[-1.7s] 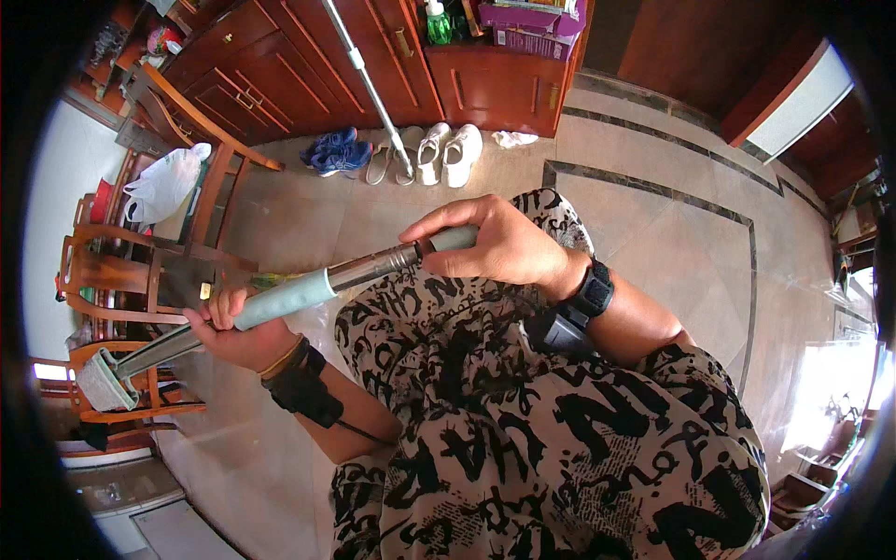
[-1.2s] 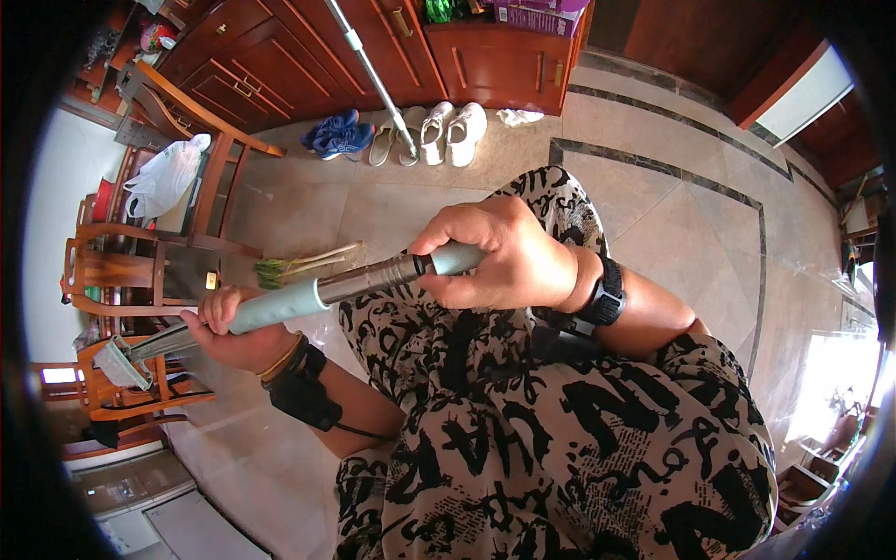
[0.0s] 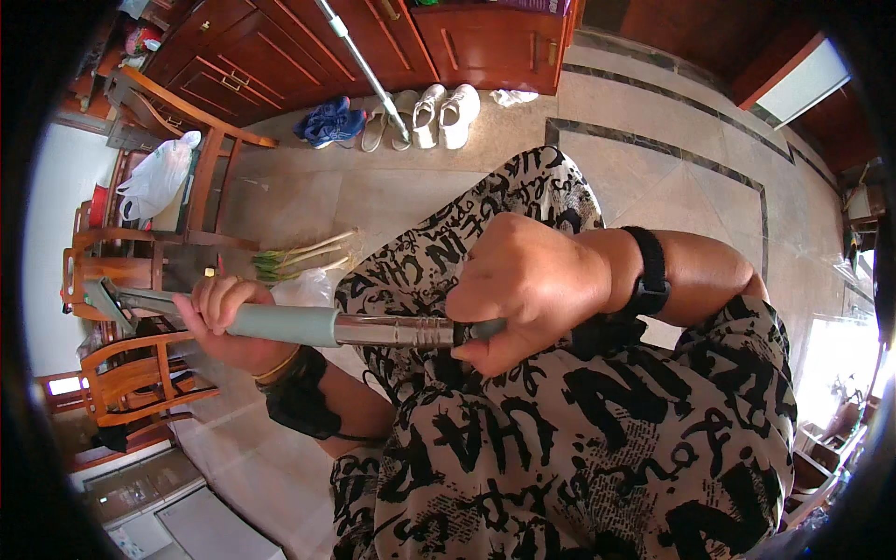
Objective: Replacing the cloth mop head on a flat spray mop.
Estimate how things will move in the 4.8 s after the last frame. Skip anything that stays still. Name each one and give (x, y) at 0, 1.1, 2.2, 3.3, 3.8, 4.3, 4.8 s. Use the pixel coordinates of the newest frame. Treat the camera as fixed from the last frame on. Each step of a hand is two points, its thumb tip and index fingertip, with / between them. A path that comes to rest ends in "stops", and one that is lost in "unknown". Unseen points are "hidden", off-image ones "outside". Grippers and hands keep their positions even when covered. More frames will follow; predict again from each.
mint green flat mop with short metal shaft: (171, 304) (187, 296) (178, 303) (192, 260) (213, 243) (179, 296) (187, 313)
grey cloth mop pad: (101, 300) (124, 289) (123, 303) (108, 249) (102, 287) (89, 348) (73, 370)
left hand: (177, 296)/(203, 322) (191, 286)/(214, 313) (186, 286)/(205, 311) (218, 227)/(237, 255) (233, 206)/(253, 221) (196, 257)/(220, 271) (198, 281)/(225, 291)
right hand: (467, 343)/(497, 312) (461, 345)/(480, 316) (423, 353)/(338, 323) (489, 351)/(433, 318) (515, 177)/(490, 188) (466, 161)/(472, 165) (411, 198)/(441, 221)

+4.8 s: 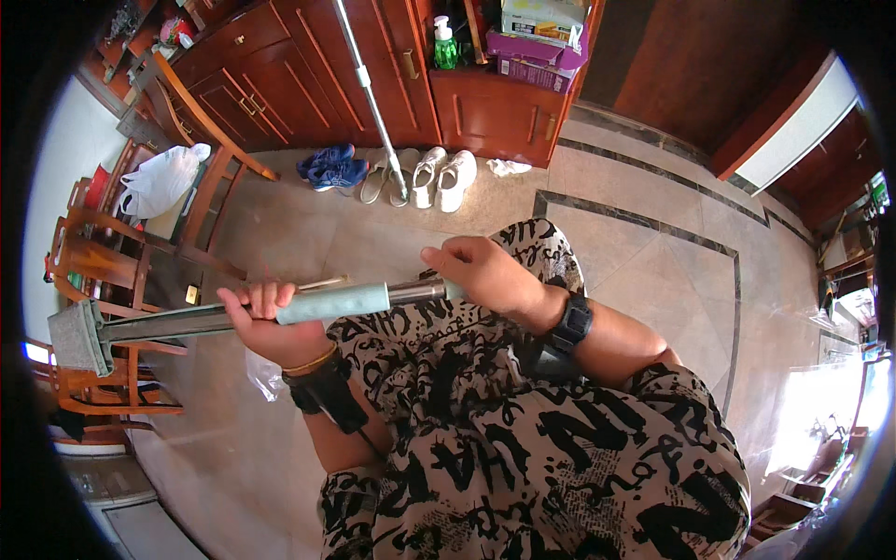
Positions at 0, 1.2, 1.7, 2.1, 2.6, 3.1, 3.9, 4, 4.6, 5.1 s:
mint green flat mop with short metal shaft: (207, 319) (260, 272) (330, 255) (332, 233) (325, 221) (319, 226) (391, 289) (410, 294) (429, 311) (429, 311)
long metal handle pole with green grip: (363, 77) (363, 77) (363, 77) (363, 77) (363, 77) (353, 29) (499, 107) (526, 116) (487, 181) (409, 283)
grey cloth mop pad: (73, 337) (91, 286) (221, 246) (262, 223) (266, 204) (264, 203) (318, 250) (331, 255) (339, 264) (349, 275)
left hand: (219, 292)/(245, 307) (288, 240)/(312, 253) (359, 235)/(372, 249) (365, 228)/(377, 240) (362, 216)/(365, 223) (360, 228)/(361, 233) (456, 297)/(468, 308) (488, 310)/(501, 323) (275, 252)/(304, 239) (196, 330)/(220, 317)
right hand: (430, 254)/(450, 277) (487, 298)/(509, 254) (490, 300)/(492, 274) (429, 266)/(436, 265) (324, 100)/(338, 94) (324, 32)/(341, 35) (537, 27)/(514, 61) (604, 49)/(565, 80) (601, 139)/(567, 165) (526, 299)/(529, 284)

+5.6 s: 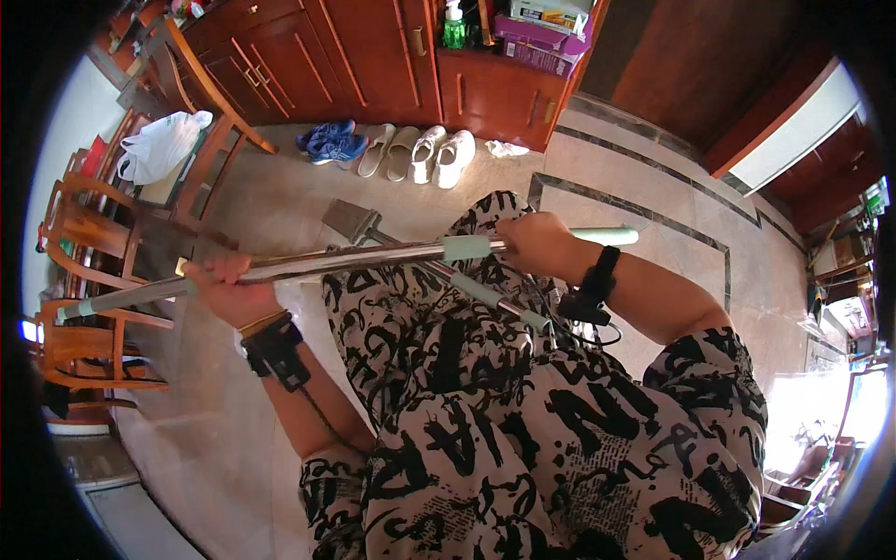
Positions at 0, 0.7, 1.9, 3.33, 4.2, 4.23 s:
mint green flat mop with short metal shaft: (431, 267) (431, 267) (403, 258) (404, 248) (337, 241) (337, 242)
long metal handle pole with green grip: (399, 253) (346, 249) (508, 213) (525, 263) (534, 194) (533, 193)
grey cloth mop pad: (344, 218) hidden (328, 226) (326, 219) (298, 213) (297, 213)
left hand: (184, 269)/(211, 265) (238, 248)/(274, 263) (442, 248)/(418, 256) (410, 241)/(426, 238) (344, 235)/(353, 242) (340, 234)/(349, 241)
right hand: (507, 255)/(511, 243) (592, 247)/(592, 241) (672, 320)/(689, 319) (581, 269)/(576, 322) (580, 221)/(596, 217) (578, 220)/(594, 216)

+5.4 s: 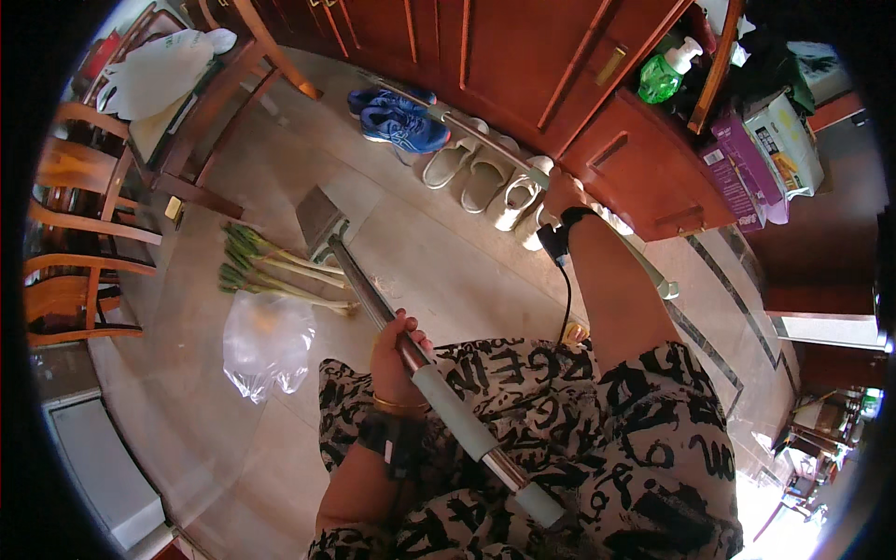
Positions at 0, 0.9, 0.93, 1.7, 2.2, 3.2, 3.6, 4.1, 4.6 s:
mint green flat mop with short metal shaft: (375, 302) (409, 319) (412, 321) (512, 327) (594, 461) (620, 453) (631, 467) (635, 473) (633, 480)
long metal handle pole with green grip: (532, 169) (625, 360) stops
grey cloth mop pad: (318, 217) (306, 256) (304, 254) (154, 172) (191, 320) (426, 257) (479, 243) (507, 231) (508, 241)
left hand: (398, 317)/(402, 313) (459, 334)/(463, 335) (465, 340)/(468, 341) (452, 535)/(497, 458) outside outside outside outside outside
right hand: (548, 189)/(554, 180) (582, 525)/(549, 492) (579, 529)/(549, 492) (647, 476)/(661, 467) (658, 468)/(665, 463) (635, 448)/(642, 447) (632, 450)/(640, 451) stops

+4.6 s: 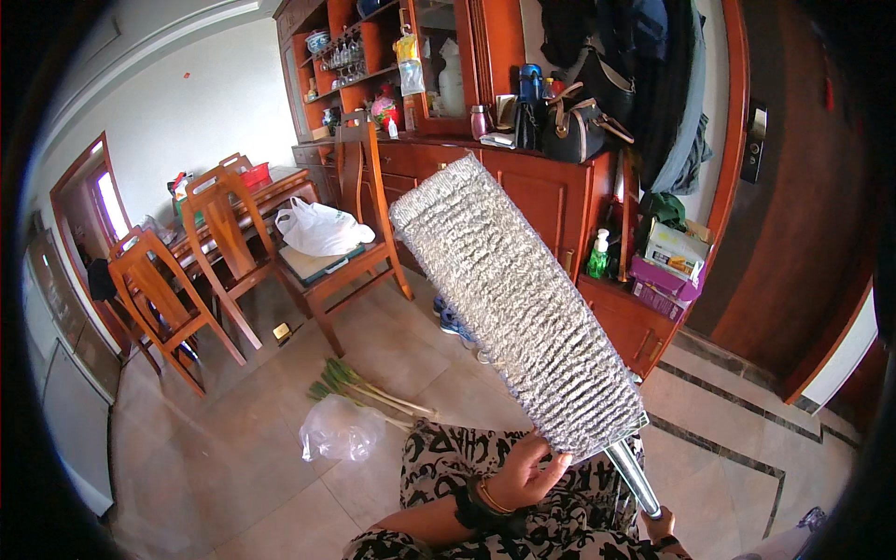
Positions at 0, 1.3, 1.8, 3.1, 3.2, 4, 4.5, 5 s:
mint green flat mop with short metal shaft: (626, 465) (576, 374) (560, 421) (555, 375) (554, 375) (522, 390) (518, 391) (503, 398)
grey cloth mop pad: (515, 305) hidden hidden (404, 291) (405, 288) (503, 311) (498, 300) (488, 305)
left hand: (566, 458)/(575, 437) (452, 341)/(465, 356) (498, 352)/(502, 355) (357, 300)/(384, 264) (362, 299)/(389, 263) (526, 337)/(497, 302) (521, 340)/(494, 303) (492, 338)/(476, 294)
right hand: (644, 514)/(653, 515) (723, 461)/(727, 470) (652, 539)/(659, 538) (635, 415)/(647, 402) (630, 413)/(643, 400) (491, 300)/(504, 263) (489, 283)/(492, 267) (477, 253)/(478, 253)

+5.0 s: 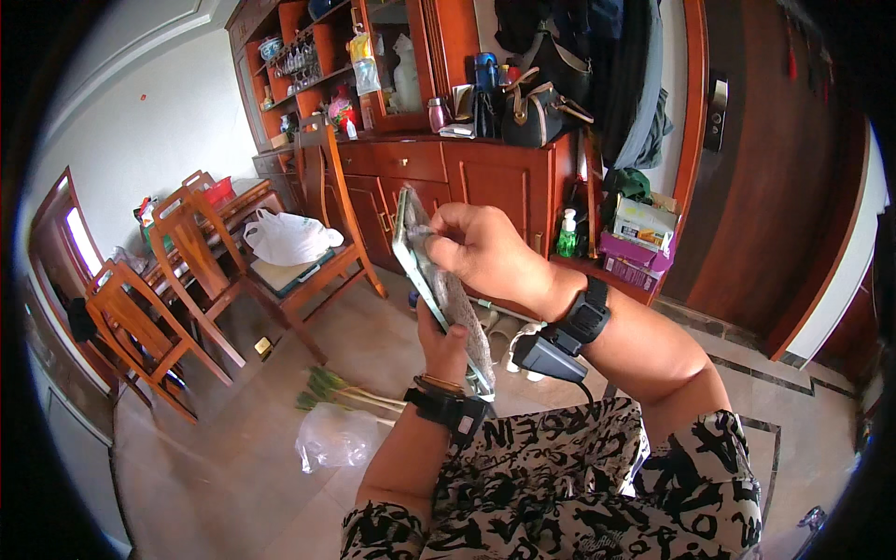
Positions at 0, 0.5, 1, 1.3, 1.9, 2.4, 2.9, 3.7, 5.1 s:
mint green flat mop with short metal shaft: (479, 385) (472, 388) (468, 381) (464, 375) (471, 369) (468, 366) (439, 333) hidden (443, 299)
grey cloth mop pad: (451, 294) (437, 291) (422, 287) (417, 283) (435, 275) (463, 293) (523, 350) hidden (457, 329)
left hand: (459, 326)/(440, 284) (419, 297)/(420, 270) (376, 216)/(379, 214) (371, 216)/(377, 217) (382, 205)/(385, 208) (365, 205)/(368, 210) (323, 220)/(328, 228) unknown
right hand: (431, 244)/(433, 244) (422, 218)/(411, 225) (381, 210)/(383, 224) (380, 212)/(375, 226) (450, 225)/(441, 231) (515, 289)/(503, 290) (591, 361)/(585, 358) (489, 392)/(501, 324) (470, 354)/(474, 335)

